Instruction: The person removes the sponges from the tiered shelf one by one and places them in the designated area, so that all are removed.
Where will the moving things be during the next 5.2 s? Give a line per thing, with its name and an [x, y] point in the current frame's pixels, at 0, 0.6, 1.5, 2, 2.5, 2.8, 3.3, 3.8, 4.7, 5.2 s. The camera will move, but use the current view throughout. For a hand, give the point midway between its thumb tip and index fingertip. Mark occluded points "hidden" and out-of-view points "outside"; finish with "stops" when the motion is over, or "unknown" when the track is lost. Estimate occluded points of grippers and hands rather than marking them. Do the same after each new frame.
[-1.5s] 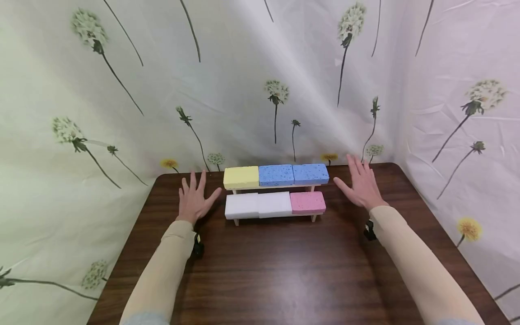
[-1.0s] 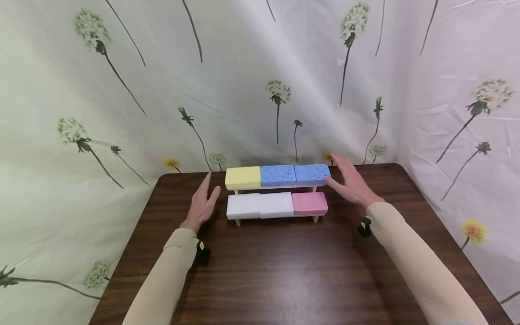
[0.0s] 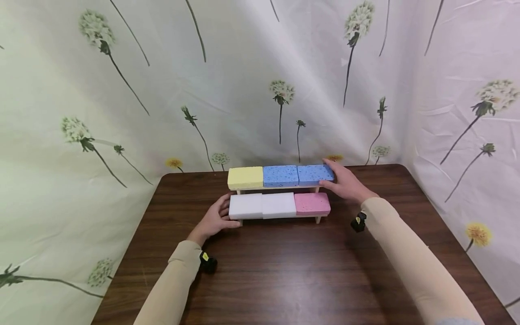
blue sponge: [315, 174] [316, 174] [328, 176] [337, 175] [347, 178] [346, 186] [343, 192] stops
right hand: [311, 171] [313, 173] [326, 173] [333, 174] [344, 176] [342, 184] [337, 190] stops

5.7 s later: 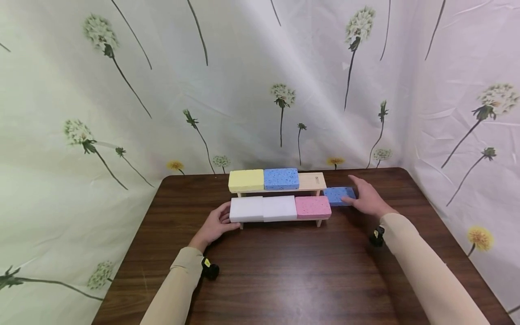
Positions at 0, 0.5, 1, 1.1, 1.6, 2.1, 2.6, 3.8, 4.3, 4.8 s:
blue sponge: [281, 179] [281, 179] [281, 179] [281, 179] [281, 179] [281, 179] [281, 179] [282, 178] [287, 179] [294, 178]
right hand: [334, 186] [319, 178] [304, 178] [302, 178] [291, 176] [285, 177] [284, 176] [282, 178] [288, 179] [295, 178]

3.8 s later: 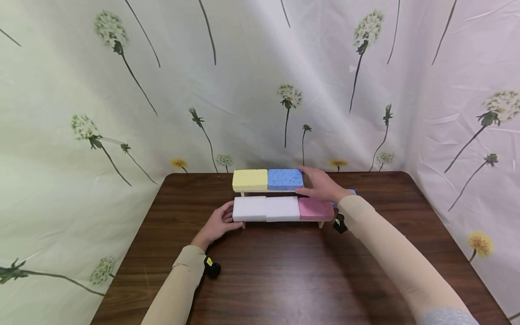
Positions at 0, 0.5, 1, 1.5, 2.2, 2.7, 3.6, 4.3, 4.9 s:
blue sponge: [285, 179] [291, 180] [298, 179] [311, 177] [324, 180] [328, 180] [342, 180] [353, 180] [365, 186]
right hand: [286, 179] [292, 180] [299, 179] [312, 177] [324, 179] [330, 180] [343, 178] [354, 179] [365, 184]

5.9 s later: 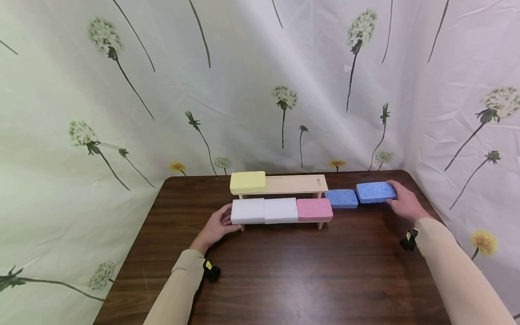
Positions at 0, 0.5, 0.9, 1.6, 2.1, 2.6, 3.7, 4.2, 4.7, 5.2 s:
right hand: [376, 190] [376, 194] [374, 197] [371, 196] [371, 196] [364, 187] [304, 178] [285, 181] [273, 182] [264, 180]

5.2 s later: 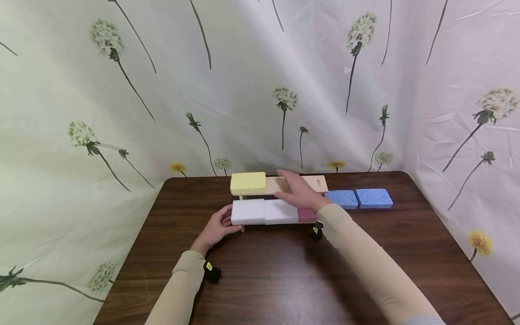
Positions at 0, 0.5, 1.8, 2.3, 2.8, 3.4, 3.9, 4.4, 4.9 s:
yellow sponge: [248, 182] [248, 182] [249, 183] [250, 184] [253, 185] [264, 186] [274, 187] [287, 187] [300, 182]
right hand: [265, 181] [256, 182] [252, 181] [253, 182] [257, 184] [267, 186] [277, 186] [289, 187] [303, 184]

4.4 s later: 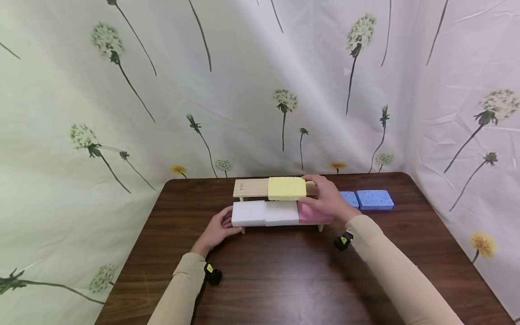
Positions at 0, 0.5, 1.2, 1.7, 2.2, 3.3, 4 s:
yellow sponge: [287, 188] [300, 183] [316, 186] [322, 189] [330, 193] [348, 201] [357, 211]
right hand: [290, 189] [303, 185] [319, 188] [325, 190] [333, 192] [350, 202] [360, 212]

